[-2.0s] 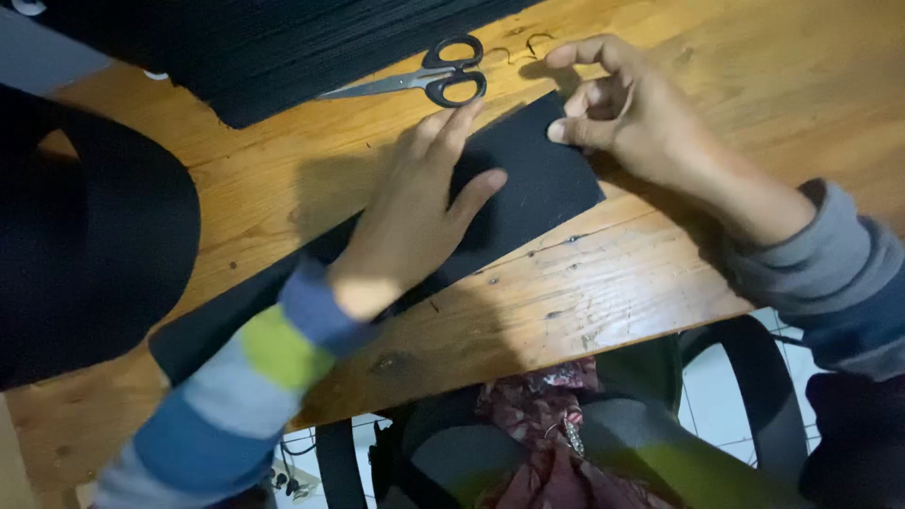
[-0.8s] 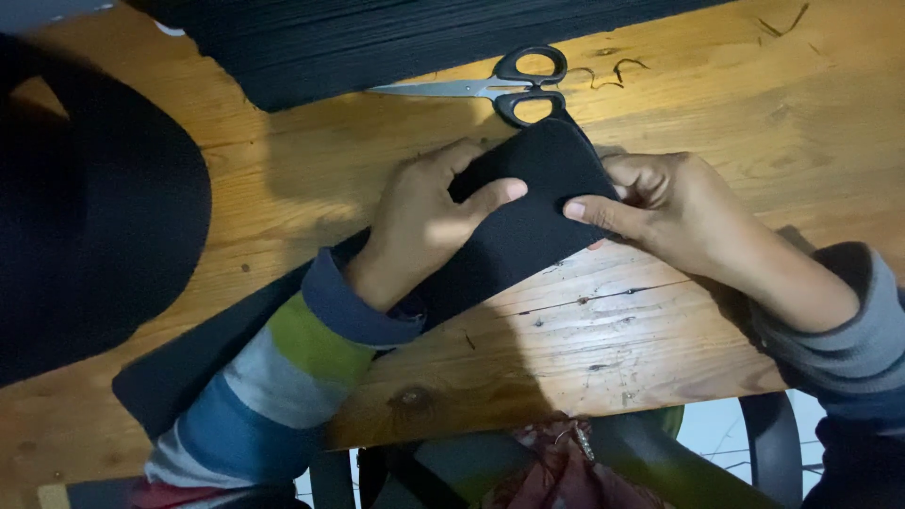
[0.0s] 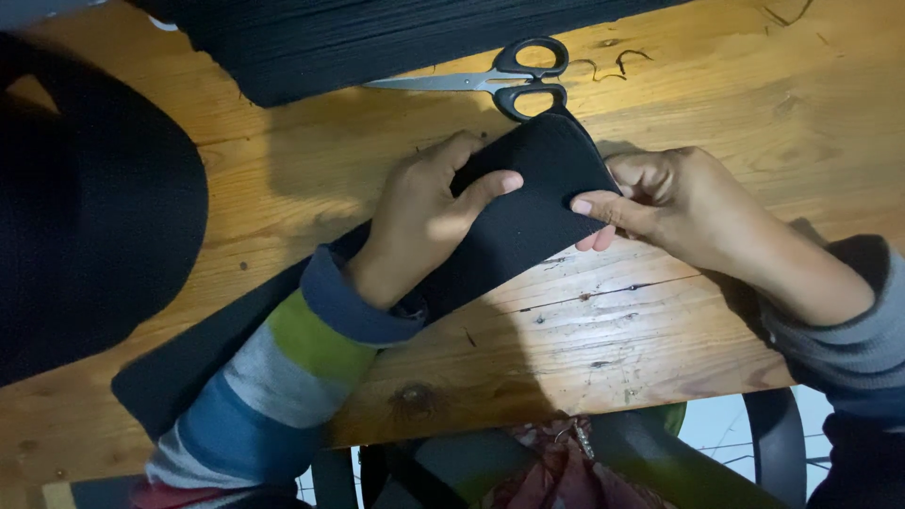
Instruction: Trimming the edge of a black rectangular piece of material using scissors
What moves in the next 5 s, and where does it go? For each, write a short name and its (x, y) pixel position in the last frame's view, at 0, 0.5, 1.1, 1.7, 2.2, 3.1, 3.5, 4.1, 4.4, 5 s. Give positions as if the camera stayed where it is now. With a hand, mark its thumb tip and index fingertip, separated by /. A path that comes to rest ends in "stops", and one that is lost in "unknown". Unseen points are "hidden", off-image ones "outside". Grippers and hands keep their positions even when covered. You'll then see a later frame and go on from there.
long black rectangular fabric strip: (452, 273) (450, 271) (445, 277) (446, 275) (447, 271) (430, 261) stops
black-handled scissors: (482, 81) (482, 81) (482, 81) (522, 87) (607, 113) (647, 144) (622, 159) (634, 187) (622, 188) (617, 186)
left hand: (515, 176)/(489, 169) (519, 181)/(494, 178) (516, 177)/(490, 171) (514, 177)/(488, 161) (510, 173)/(489, 160) (488, 143)/(448, 157) (481, 143)/(451, 153) (471, 134)/(446, 141) (473, 137)/(446, 140) (472, 138)/(456, 131)
right hand: (576, 211)/(586, 229) (576, 214)/(589, 228) (612, 146)/(617, 150) (587, 96)/(620, 85) (669, 155)/(690, 112) (629, 221)/(643, 213) (635, 235)/(634, 220) (649, 251)/(650, 237) (638, 251)/(639, 244) (633, 256)/(636, 245)

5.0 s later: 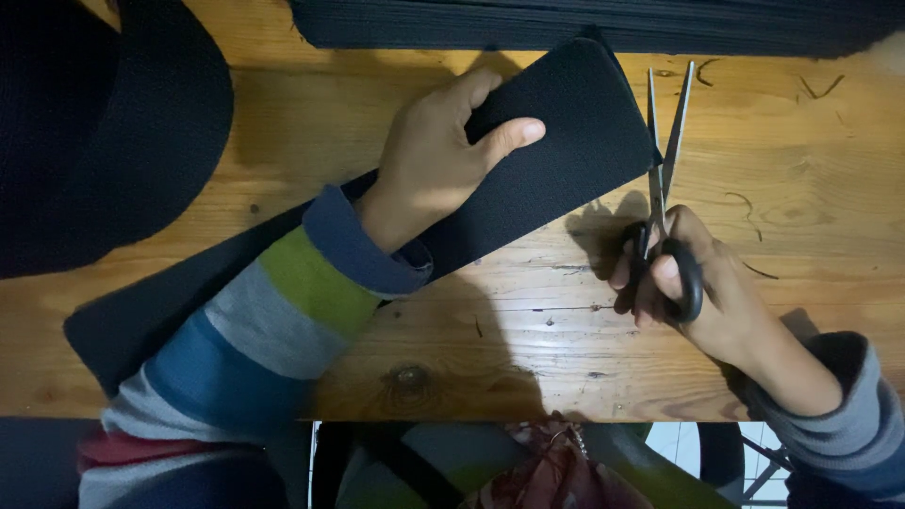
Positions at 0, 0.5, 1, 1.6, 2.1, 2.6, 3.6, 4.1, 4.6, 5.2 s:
left hand: (534, 125)/(513, 116) (536, 124)/(518, 112) (536, 125)/(502, 121) (538, 122)/(494, 130) (534, 122)/(501, 122) (535, 123)/(494, 122) (538, 122)/(510, 116) (535, 123)/(518, 106) stops
right hand: (665, 270)/(656, 262) (655, 260)/(652, 257) (654, 260)/(647, 256) (649, 257)/(647, 262) (657, 261)/(654, 266) (657, 267)/(652, 268) (652, 262)/(651, 264) (648, 261)/(650, 266) stops

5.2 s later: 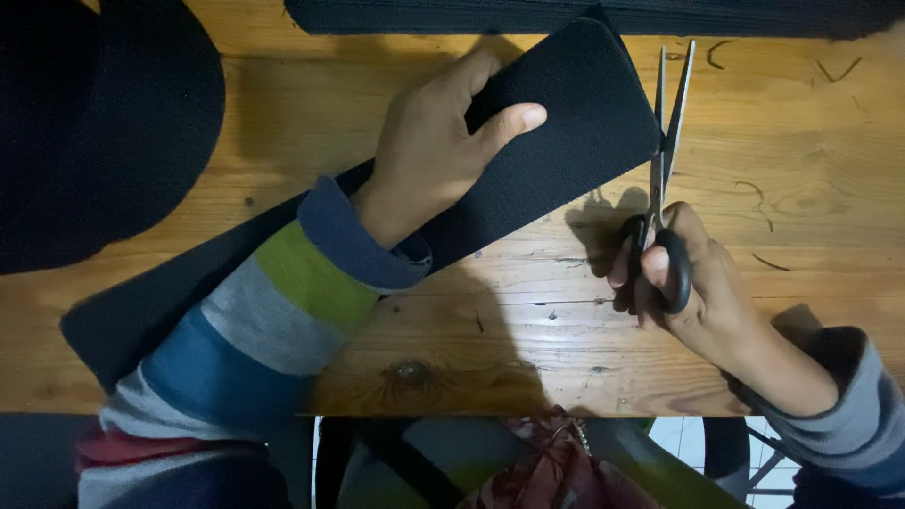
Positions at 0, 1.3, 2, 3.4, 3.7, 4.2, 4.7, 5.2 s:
left hand: (538, 108)/(514, 95) (538, 108)/(523, 81) (538, 109)/(504, 111) (535, 109)/(495, 106) (537, 110)/(496, 112) (534, 111)/(503, 103) (538, 108)/(505, 103) (538, 109)/(500, 111)

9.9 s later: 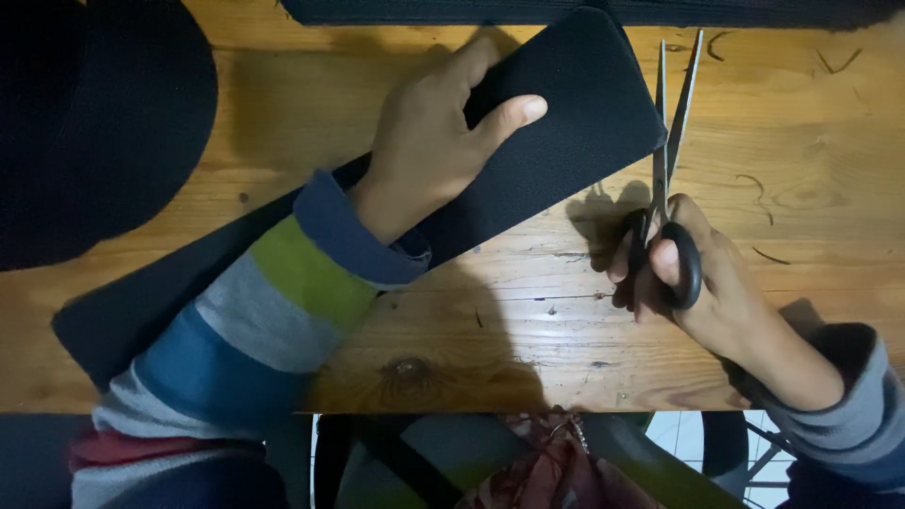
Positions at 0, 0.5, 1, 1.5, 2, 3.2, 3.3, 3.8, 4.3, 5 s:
left hand: (538, 101)/(501, 101) (538, 101)/(497, 102) (540, 102)/(502, 89) (541, 103)/(500, 90) (539, 103)/(504, 94) (538, 102)/(499, 96) (539, 102)/(500, 100) (538, 104)/(494, 100) (535, 103)/(494, 95) (537, 102)/(510, 82)
right hand: (661, 249)/(660, 253) (656, 259)/(648, 253) (655, 255)/(635, 260) (656, 252)/(637, 260) (657, 253)/(635, 261) (653, 249)/(652, 249) (651, 251)/(650, 249) (650, 249)/(647, 250) (647, 247)/(648, 252) (655, 238)/(651, 243)

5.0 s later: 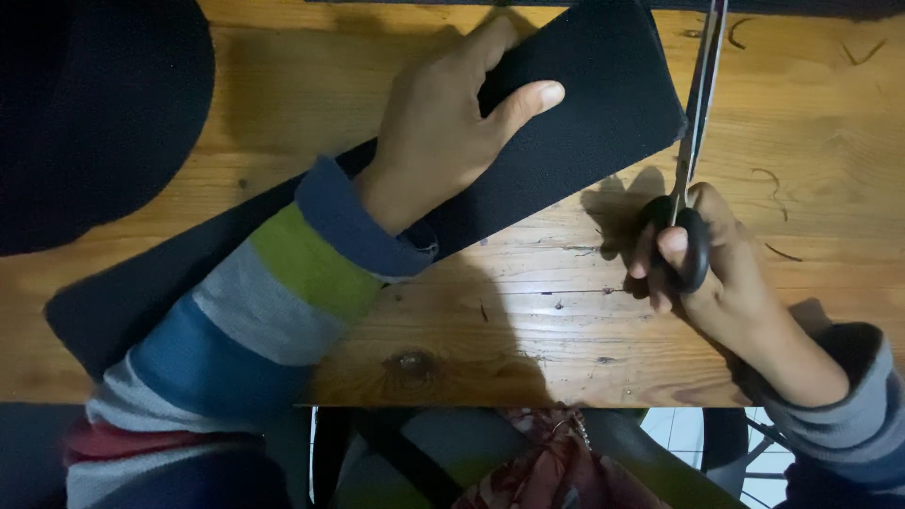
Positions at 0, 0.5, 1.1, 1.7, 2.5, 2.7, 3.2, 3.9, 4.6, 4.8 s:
black-handled scissors: (686, 164) (681, 173) (680, 169) (680, 168) (714, 143) (721, 130) (700, 160) (677, 170) (673, 167) (672, 163)
left hand: (554, 86)/(525, 65) (554, 88)/(503, 82) (554, 88)/(529, 65) (552, 90)/(506, 86) (553, 86)/(532, 68) (555, 85)/(512, 89) (549, 81)/(502, 78) (548, 80)/(488, 73) (549, 75)/(520, 48) (546, 73)/(508, 60)
right hand: (670, 232)/(663, 237) (686, 250)/(655, 246) (675, 244)/(666, 235) (665, 240)/(673, 236) (695, 210)/(670, 210) (684, 187)/(675, 199) (714, 228)/(654, 229) (679, 239)/(639, 238) (680, 237)/(640, 275) (669, 230)/(625, 231)

